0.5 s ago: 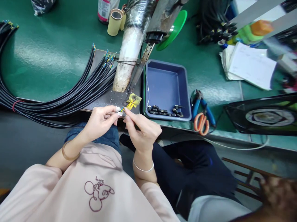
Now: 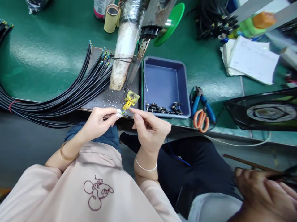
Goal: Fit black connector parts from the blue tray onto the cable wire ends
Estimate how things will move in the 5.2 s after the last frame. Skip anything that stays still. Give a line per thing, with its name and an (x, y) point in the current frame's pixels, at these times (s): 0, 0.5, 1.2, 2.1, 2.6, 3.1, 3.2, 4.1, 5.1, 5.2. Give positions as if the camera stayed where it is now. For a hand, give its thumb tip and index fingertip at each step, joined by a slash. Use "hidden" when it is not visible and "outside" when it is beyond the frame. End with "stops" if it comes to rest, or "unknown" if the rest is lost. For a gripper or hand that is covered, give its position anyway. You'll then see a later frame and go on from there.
black cable with coloured wire ends: (118, 113) (118, 115) (116, 112) (116, 109) (117, 103) (116, 100) (116, 100) (117, 110) (117, 106) (117, 104)
small black connector: (127, 116) (126, 116) (126, 112) (124, 110) (125, 104) (125, 101) (125, 101) (128, 109) (126, 103) (126, 101)
thin silver solder wire: (147, 89) (151, 88) (150, 86) (147, 89) (148, 87) (147, 83) (147, 83) (147, 86) (150, 83) (150, 83)
left hand: (122, 115)/(116, 125) (121, 117)/(115, 125) (124, 117)/(117, 116) (124, 111)/(114, 118) (121, 105)/(114, 111) (121, 104)/(116, 109) (121, 104)/(116, 110) (123, 113)/(121, 116) (118, 109)/(120, 109) (117, 108)/(120, 107)
right hand: (133, 114)/(126, 110) (130, 115)/(124, 112) (142, 117)/(142, 110) (125, 112)/(124, 116) (127, 108)/(124, 111) (126, 105)/(123, 108) (125, 106)/(124, 110) (130, 109)/(135, 113) (126, 106)/(127, 109) (126, 106)/(126, 110)

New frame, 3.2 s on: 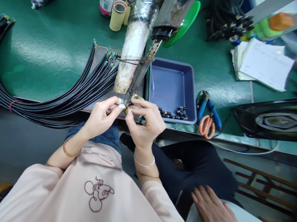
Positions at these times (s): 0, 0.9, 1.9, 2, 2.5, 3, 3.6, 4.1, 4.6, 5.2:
black cable with coloured wire ends: (120, 103) (120, 114) (120, 108) (120, 107) (120, 105) (119, 105) (119, 110) (118, 105) stops
small black connector: (129, 104) (132, 113) (130, 106) (130, 105) (130, 103) (131, 103) (130, 107) (129, 104) stops
left hand: (125, 107)/(119, 113) (127, 117)/(125, 120) (121, 112)/(124, 112) (120, 110)/(124, 110) (122, 108)/(125, 107) (122, 108)/(124, 107) (121, 112)/(123, 112) (120, 107)/(121, 108) (121, 107)/(122, 106) (119, 107)/(118, 112)
right hand: (129, 109)/(127, 114) (134, 113)/(139, 117) (130, 110)/(131, 113) (130, 109)/(130, 113) (128, 107)/(128, 111) (128, 110)/(128, 115) (133, 112)/(133, 115) (130, 107)/(129, 111) (130, 106)/(130, 110) (130, 106)/(131, 110)

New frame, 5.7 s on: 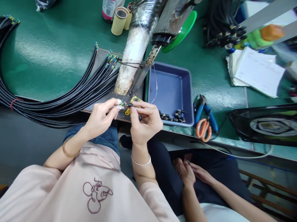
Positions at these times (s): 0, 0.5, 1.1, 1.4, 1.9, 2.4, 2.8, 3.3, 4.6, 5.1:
black cable with coloured wire ends: (119, 104) (117, 108) (120, 106) (119, 105) (107, 109) (117, 112) (118, 107) (118, 107) (110, 113) (119, 114)
small black connector: (130, 105) (128, 108) (130, 106) (129, 105) (114, 106) (128, 111) (129, 107) (130, 105) (116, 112) (129, 112)
left hand: (120, 107)/(116, 115) (126, 111)/(118, 116) (121, 110)/(120, 113) (122, 110)/(121, 110) (106, 112)/(103, 121) (119, 115)/(113, 122) (119, 110)/(116, 117) (121, 109)/(119, 112) (109, 115)/(104, 124) (119, 116)/(113, 123)
right hand: (131, 108)/(131, 112) (156, 118)/(157, 114) (128, 109)/(127, 112) (129, 109)/(128, 113) (158, 115)/(158, 117) (128, 114)/(129, 118) (129, 110)/(129, 115) (129, 109)/(129, 113) (150, 113)/(152, 119) (129, 114)/(129, 118)

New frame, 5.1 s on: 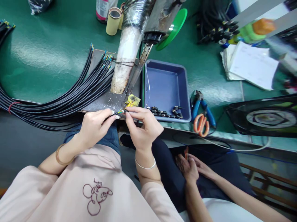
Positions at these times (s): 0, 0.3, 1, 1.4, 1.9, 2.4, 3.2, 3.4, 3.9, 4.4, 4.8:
black cable with coloured wire ends: (116, 113) (115, 108) (116, 105) (116, 108) (116, 111) (116, 114) (116, 112) (116, 110) (117, 105) (116, 105) (116, 108)
small black connector: (126, 111) (125, 106) (126, 103) (126, 106) (127, 111) (127, 113) (127, 110) (126, 108) (127, 103) (128, 102) (126, 106)
thin silver solder wire: (149, 86) (149, 86) (148, 84) (146, 86) (145, 88) (140, 90) (140, 89) (146, 85) (145, 87) stops
left hand: (116, 115)/(111, 122) (115, 110)/(110, 119) (117, 107)/(115, 112) (117, 109)/(111, 117) (118, 113)/(117, 116) (118, 117)/(119, 118) (119, 114)/(122, 114) (120, 113)/(122, 112) (121, 108)/(123, 106) (121, 107)/(124, 106) (120, 110)/(122, 109)
right hand: (127, 113)/(126, 117) (126, 110)/(125, 115) (125, 106)/(124, 110) (124, 110)/(124, 115) (127, 115)/(129, 119) (127, 111)/(125, 115) (133, 113)/(132, 107) (151, 115)/(156, 108) (126, 108)/(127, 110) (127, 108)/(127, 113) (126, 111)/(126, 115)

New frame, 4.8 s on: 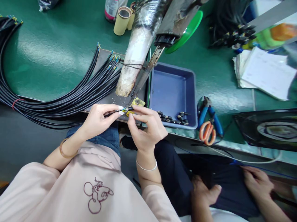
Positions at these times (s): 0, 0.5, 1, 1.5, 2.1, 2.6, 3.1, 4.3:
black cable with coloured wire ends: (120, 110) (124, 128) (112, 151) (100, 126) (122, 124) (123, 122) (122, 121) (121, 115)
small black connector: (130, 109) (134, 128) (120, 157) (109, 123) (133, 123) (135, 124) (131, 123) (131, 114)
thin silver solder wire: (150, 90) (165, 87) (158, 89) (158, 89) (158, 89) (158, 89) (158, 89) (150, 94)
yellow clip with cleaning sponge: (136, 104) (136, 104) (134, 103) (148, 104) (138, 106) stops
left hand: (124, 113)/(125, 112) (124, 130)/(127, 131) (112, 152)/(109, 157) (105, 129)/(102, 129) (124, 129)/(124, 128) (125, 122)/(125, 125) (125, 123)/(123, 125) (122, 118)/(122, 119)
right hand: (130, 114)/(130, 118) (175, 128)/(169, 123) (131, 107)/(136, 115) (137, 114)/(143, 126) (143, 116)/(140, 117) (134, 122)/(127, 123) (129, 125)/(126, 117) (159, 124)/(165, 117)

